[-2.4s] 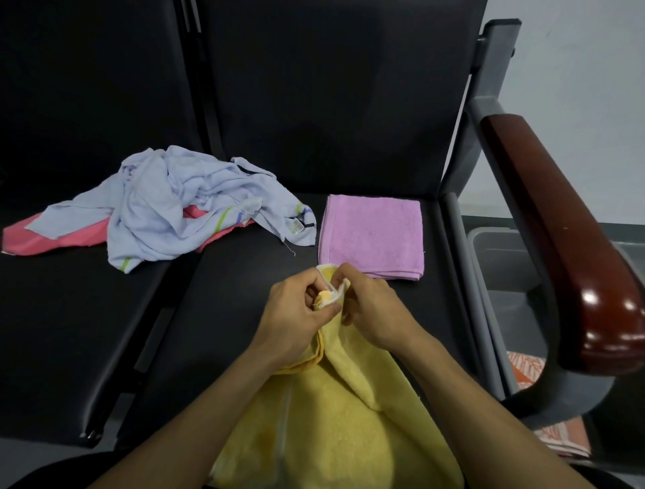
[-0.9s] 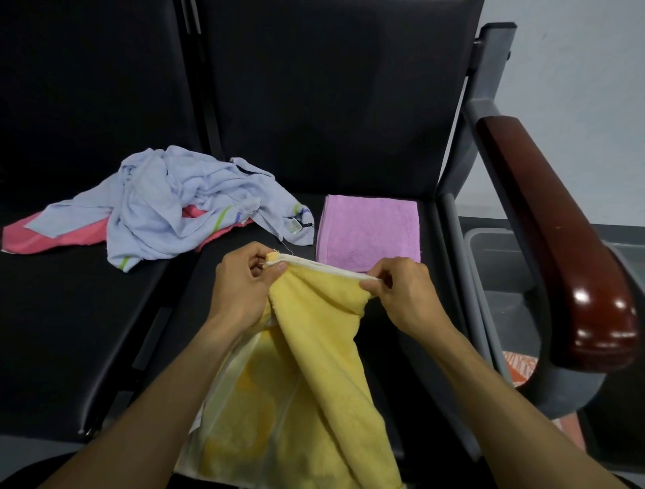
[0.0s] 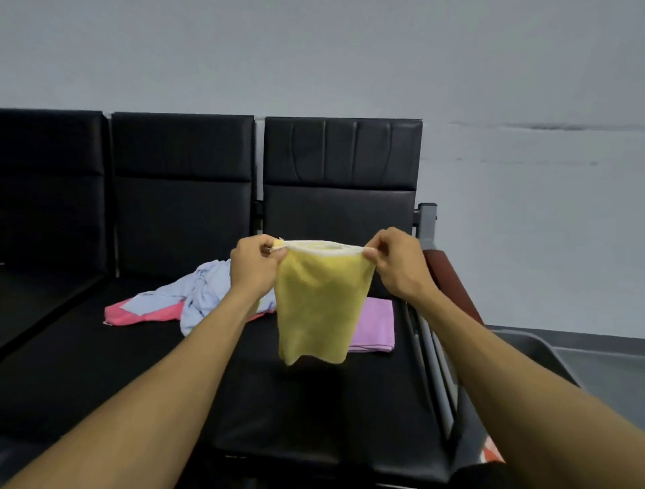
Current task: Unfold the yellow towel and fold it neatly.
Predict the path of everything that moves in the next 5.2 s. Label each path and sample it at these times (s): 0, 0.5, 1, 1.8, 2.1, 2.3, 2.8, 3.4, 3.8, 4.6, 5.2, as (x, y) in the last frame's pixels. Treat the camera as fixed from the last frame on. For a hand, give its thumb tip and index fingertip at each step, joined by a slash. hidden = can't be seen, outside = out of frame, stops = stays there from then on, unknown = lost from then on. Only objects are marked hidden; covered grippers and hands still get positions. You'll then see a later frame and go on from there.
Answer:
yellow towel: (321, 300) (330, 323) (331, 291) (331, 401) (330, 412) (329, 402) (329, 411) (333, 400) (335, 401) (332, 405) (337, 399)
left hand: (284, 250)/(285, 250) (279, 235)/(287, 237) (282, 238)/(290, 246) (295, 318)/(296, 328) (299, 326)/(302, 331) (305, 313)/(313, 333) (311, 376)/(306, 353) (309, 367)/(318, 356) (311, 384)/(319, 360) (324, 380)/(315, 356) (318, 360)/(310, 343)
right hand: (368, 244)/(370, 251) (378, 232)/(371, 240) (377, 234)/(383, 249) (366, 316)/(371, 329) (363, 322)/(366, 335) (363, 315)/(364, 337) (350, 378)/(352, 365) (356, 369)/(350, 355) (359, 381)/(351, 363) (340, 375)/(350, 355) (354, 357)/(362, 343)

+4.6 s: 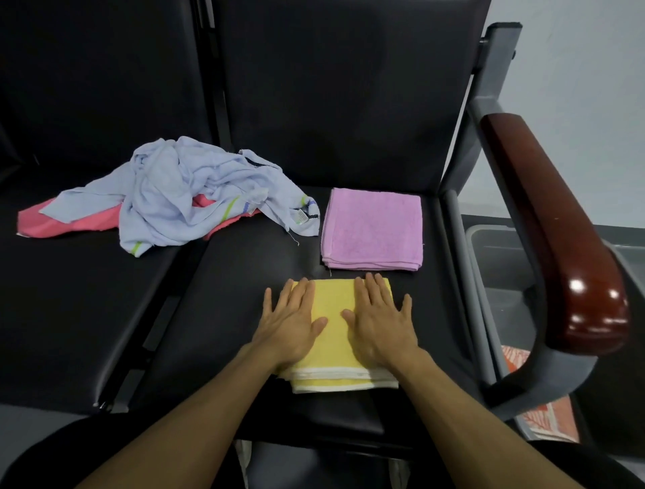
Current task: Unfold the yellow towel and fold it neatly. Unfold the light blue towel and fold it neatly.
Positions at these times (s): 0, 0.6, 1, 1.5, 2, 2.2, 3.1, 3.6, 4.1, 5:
yellow towel: (335, 338) (341, 335) (339, 319) (355, 268) (376, 231) (377, 226) (378, 220) stops
light blue towel: (165, 200) (165, 200) (165, 200) (165, 200) (165, 200) (165, 200) (165, 200) (164, 202) (201, 217) (213, 248)
left hand: (324, 311)/(311, 277) (314, 287)/(304, 263) (311, 297)/(313, 286) (326, 270)/(331, 255) (342, 243)/(356, 214) (339, 226)/(350, 216) (227, 230)/(223, 208) (216, 226)/(216, 202) (274, 245)/(278, 249) (345, 262)/(339, 237)
right hand: (346, 306)/(360, 276) (366, 283)/(379, 265) (375, 292)/(368, 291) (387, 271)/(376, 257) (407, 246)/(399, 213) (412, 235)/(402, 212) (259, 241)/(258, 222) (253, 223)/(253, 225) (332, 236)/(339, 253) (364, 249)/(347, 234)

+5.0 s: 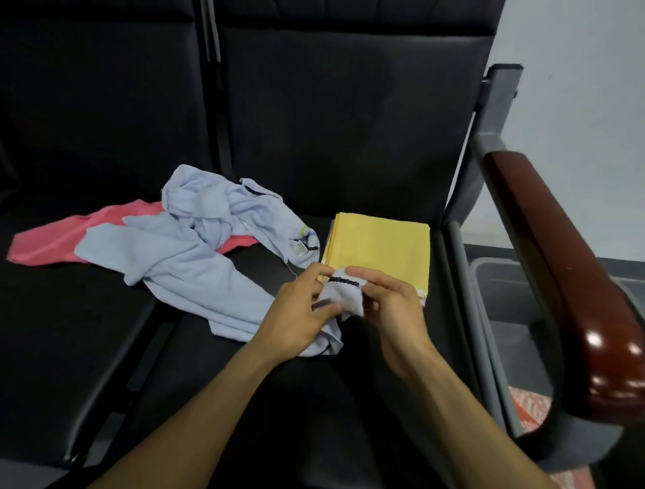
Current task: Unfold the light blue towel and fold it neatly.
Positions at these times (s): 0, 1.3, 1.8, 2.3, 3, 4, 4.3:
light blue towel: (207, 282) (247, 312) (299, 319) (301, 322) (307, 334) (328, 367) (322, 356)
left hand: (344, 304)/(338, 276) (355, 297)/(340, 306) (299, 251)/(307, 255) (288, 258)/(292, 260) (287, 259)/(288, 270) (349, 296)/(349, 292) (296, 255)/(288, 281)
right hand: (364, 290)/(346, 274) (344, 267)/(348, 288) (345, 283)/(353, 300) (341, 299)/(353, 316) (336, 311)/(354, 326) (338, 277)/(346, 304) (338, 310)/(356, 319)

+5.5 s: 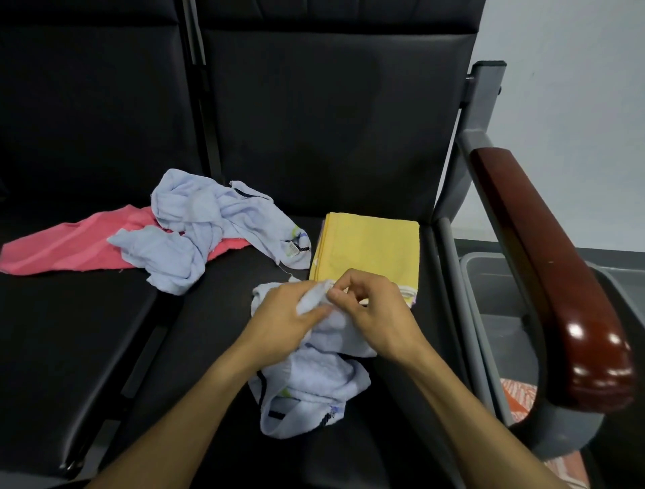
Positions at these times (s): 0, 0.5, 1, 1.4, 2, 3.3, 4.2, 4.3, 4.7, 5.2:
light blue towel: (312, 368) (310, 357) (309, 352) (312, 358) (312, 360) (310, 351) (305, 345) (305, 345) (298, 341) (295, 337)
left hand: (330, 302)/(333, 302) (299, 269)/(295, 268) (294, 277)/(309, 275) (322, 278)/(321, 285) (318, 280)/(321, 287) (286, 271)/(295, 272) (250, 270)/(262, 271) (247, 269)/(261, 270) (228, 267)/(241, 265) (203, 269)/(215, 267)
right hand: (328, 289)/(335, 300) (342, 283)/(338, 270) (334, 295)/(324, 287) (325, 288)/(332, 290) (324, 284)/(330, 292) (326, 294)/(346, 309) (395, 290)/(381, 288) (383, 285)/(373, 287) (359, 293)/(365, 306) (408, 299)/(390, 294)

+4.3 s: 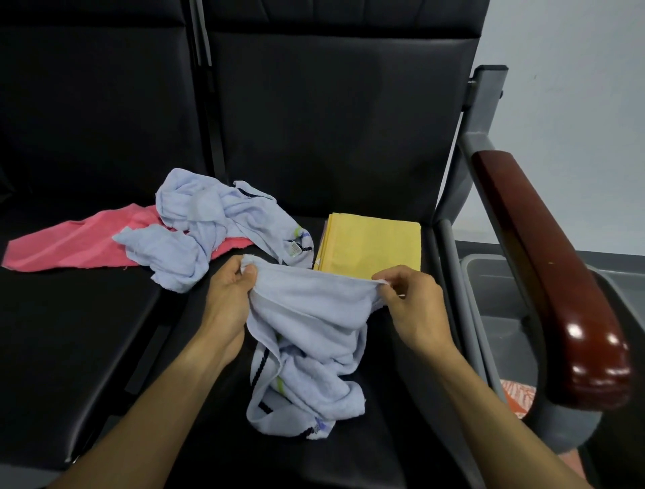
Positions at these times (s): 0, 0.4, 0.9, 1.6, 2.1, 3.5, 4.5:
light blue towel: (307, 343) (301, 339) (298, 335) (290, 336) (291, 335) (295, 248) (343, 418)
left hand: (251, 267)/(265, 269) (233, 265)/(246, 263) (208, 267)/(220, 265) (187, 269)/(197, 267) (195, 267)/(205, 264) outside/(12, 100) outside
right hand: (385, 285)/(375, 287) (362, 292)/(368, 305) (410, 299)/(392, 293) (377, 299)/(377, 307) (387, 303)/(404, 305) (610, 135)/(609, 162) outside

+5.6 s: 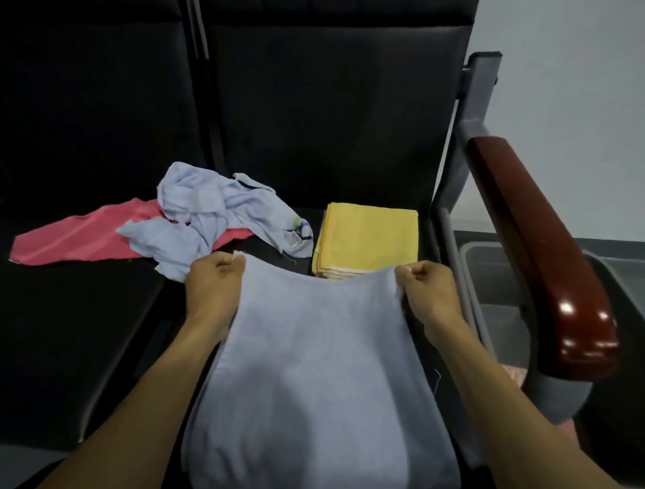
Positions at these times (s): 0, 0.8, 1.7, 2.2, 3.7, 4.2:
light blue towel: (321, 378) (324, 406) (319, 403) (321, 409) (303, 390) (302, 389)
left hand: (240, 256)/(240, 279) (319, 293)/(314, 301) (310, 301)/(299, 304) (319, 304)/(308, 308) (272, 287)/(273, 286) (275, 276)/(275, 277)
right hand: (402, 267)/(397, 278) (325, 291)/(322, 295) (338, 293)/(327, 279) (318, 304)/(325, 300) (357, 297)/(359, 292) (367, 280)/(372, 290)

